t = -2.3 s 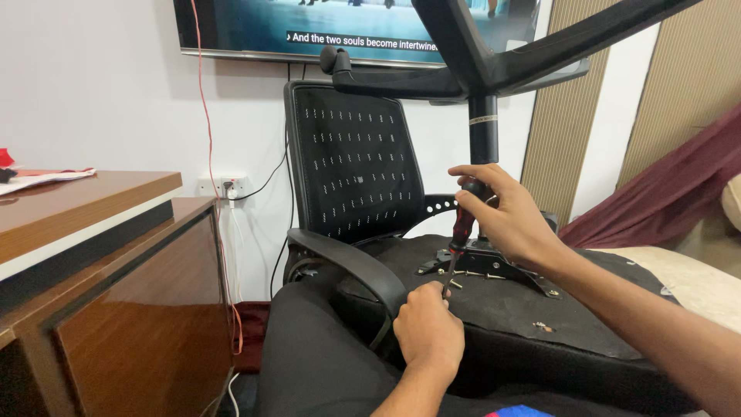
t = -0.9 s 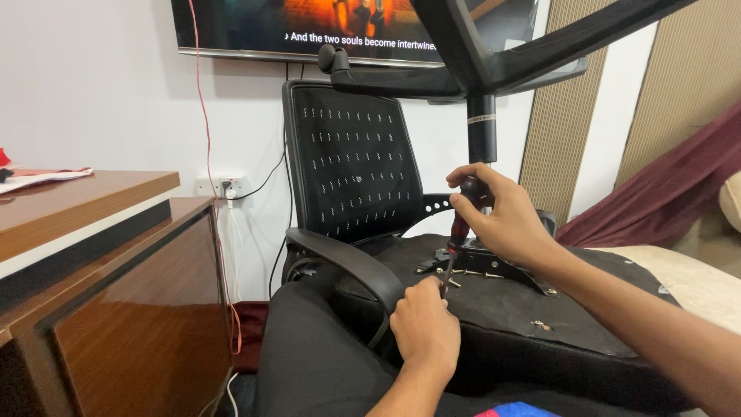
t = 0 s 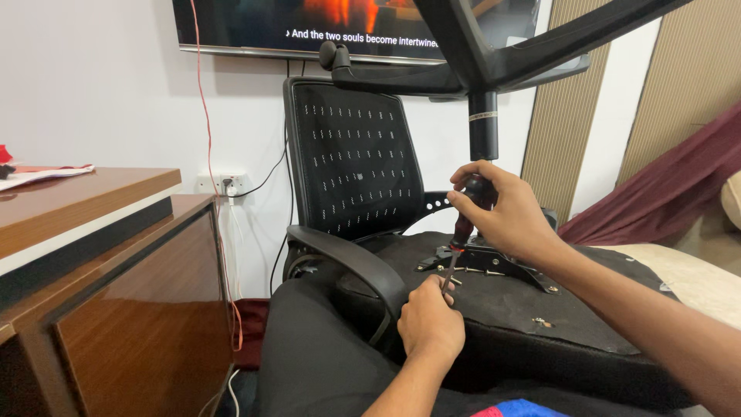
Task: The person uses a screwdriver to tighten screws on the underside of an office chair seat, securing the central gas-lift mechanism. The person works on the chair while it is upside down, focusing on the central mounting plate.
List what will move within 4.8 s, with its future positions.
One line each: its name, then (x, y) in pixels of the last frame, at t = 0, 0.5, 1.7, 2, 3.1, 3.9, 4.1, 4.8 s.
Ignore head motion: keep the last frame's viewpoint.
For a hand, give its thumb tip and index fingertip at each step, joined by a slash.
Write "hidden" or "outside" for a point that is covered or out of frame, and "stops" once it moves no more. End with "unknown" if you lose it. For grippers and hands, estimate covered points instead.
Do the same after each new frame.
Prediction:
left hand: (444, 314)/(449, 293) (448, 299)/(443, 293) (443, 312)/(444, 295) (443, 308)/(447, 297) (449, 301)/(453, 295) (437, 308)/(441, 299) (439, 308)/(439, 290) (440, 317)/(445, 292)
right hand: (452, 199)/(456, 184) (471, 196)/(456, 173) (462, 203)/(451, 177) (457, 202)/(454, 183) (463, 197)/(454, 185) (455, 202)/(451, 182) stops

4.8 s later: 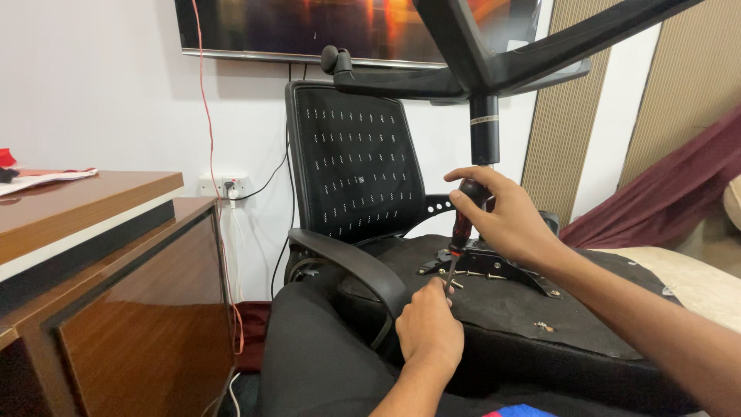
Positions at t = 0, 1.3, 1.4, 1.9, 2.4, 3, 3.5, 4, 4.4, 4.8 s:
left hand: (440, 318)/(446, 294) (446, 308)/(451, 296) (447, 303)/(451, 297) (448, 304)/(444, 297) (444, 306)/(442, 305) stops

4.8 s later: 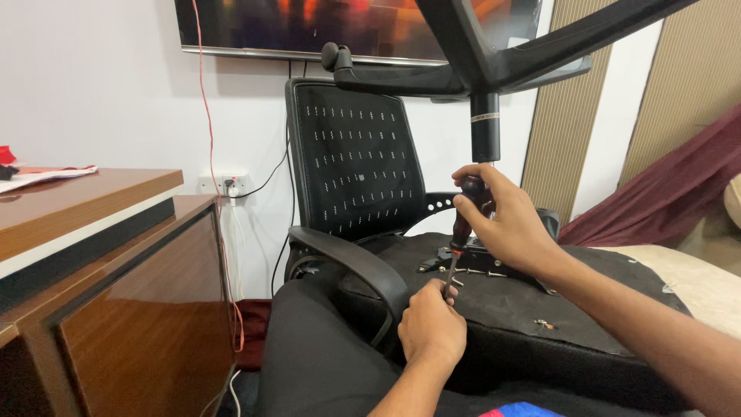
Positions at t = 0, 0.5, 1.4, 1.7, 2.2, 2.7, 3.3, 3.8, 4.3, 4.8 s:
right hand: (456, 199)/(455, 179) (464, 203)/(452, 177) (474, 202)/(450, 181) (468, 200)/(451, 180) (453, 204)/(447, 181) (460, 202)/(456, 174) (463, 203)/(451, 180) (447, 208)/(447, 187) (457, 205)/(444, 177) (457, 203)/(446, 174)

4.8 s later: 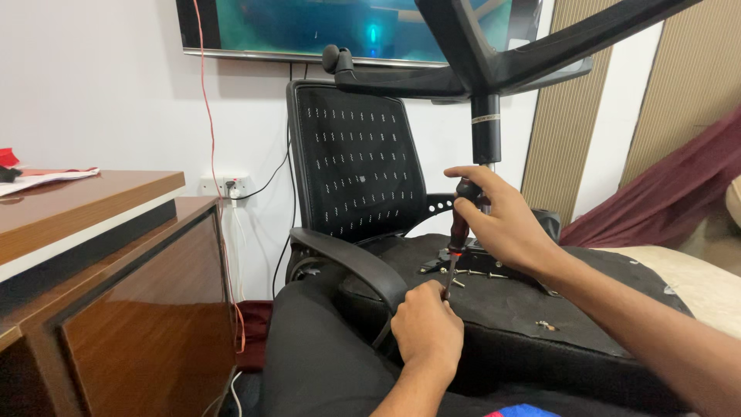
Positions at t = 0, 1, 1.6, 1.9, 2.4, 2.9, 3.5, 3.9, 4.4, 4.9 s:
left hand: (445, 303)/(442, 301) (444, 302)/(447, 298) (444, 314)/(450, 300) (446, 314)/(452, 303) (445, 313)/(454, 306) (446, 304)/(443, 310) (445, 302)/(447, 303) (467, 285)/(446, 279) (471, 238)/(454, 226) (465, 243)/(450, 228)
right hand: (457, 204)/(446, 174) (460, 204)/(449, 176) (459, 203)/(447, 181) (453, 204)/(443, 177) (462, 202)/(443, 185) (455, 208)/(446, 188) (465, 208)/(447, 175) (453, 215)/(444, 184) (467, 203)/(449, 176) (450, 216)/(442, 191)

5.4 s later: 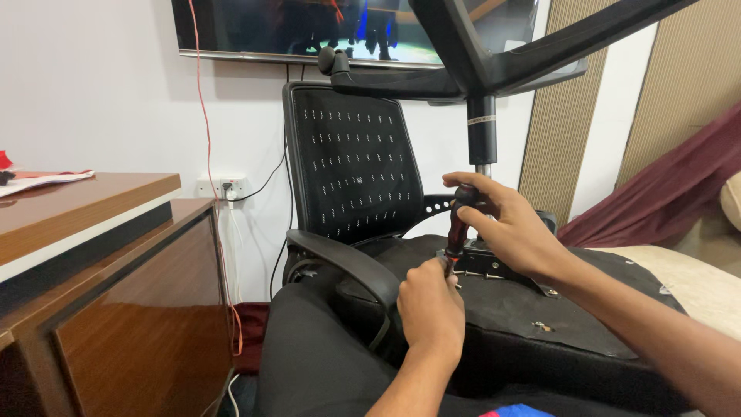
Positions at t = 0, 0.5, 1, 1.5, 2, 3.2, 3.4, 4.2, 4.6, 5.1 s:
red and black screwdriver: (456, 237) (450, 237) (538, 224) (643, 310) (602, 274) (579, 298) (554, 296) (556, 279) (566, 249) (543, 252)
black chair seat with gas lift and wheeled base: (494, 263) (494, 263) (494, 263) (492, 259) (487, 259) (479, 262) (489, 256) (484, 259) stops
black mesh-back office chair with armrests: (358, 203) (358, 203) (358, 203) (358, 203) (360, 203) (398, 199) (405, 193) (403, 195) stops
left hand: (450, 275)/(450, 272) (446, 291)/(456, 280) (489, 294)/(465, 275) (529, 382)/(578, 324) (504, 357)/(551, 324) (408, 338)/(441, 311) (418, 342)/(455, 303) (510, 327)/(486, 324) (510, 311)/(479, 271) (515, 303)/(490, 266)
right hand: (458, 212)/(443, 180) (442, 217)/(436, 185) (542, 171)/(545, 161) (576, 285)/(597, 281) (570, 283)/(592, 279) (549, 262)/(546, 270) (543, 261)/(537, 271) (579, 236)/(568, 246) (605, 207)/(621, 201) (564, 233)/(587, 224)

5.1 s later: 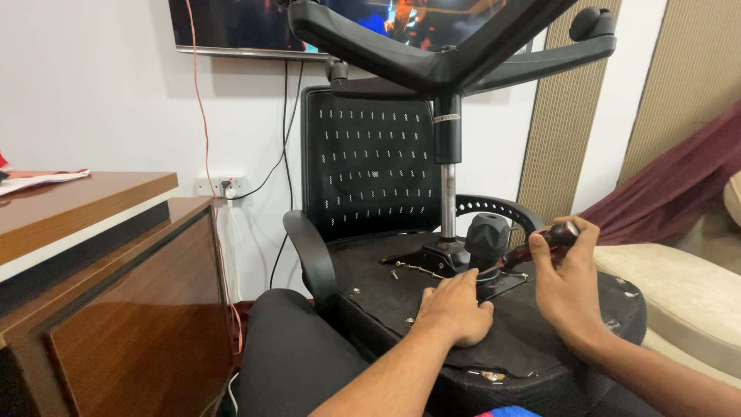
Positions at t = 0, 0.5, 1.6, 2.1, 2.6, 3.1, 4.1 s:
right hand: (537, 236)/(562, 227) (528, 244)/(557, 217) (533, 242)/(552, 229) (535, 235)/(549, 230) (542, 236)/(538, 237) (548, 234)/(541, 226) (539, 236)/(541, 234)

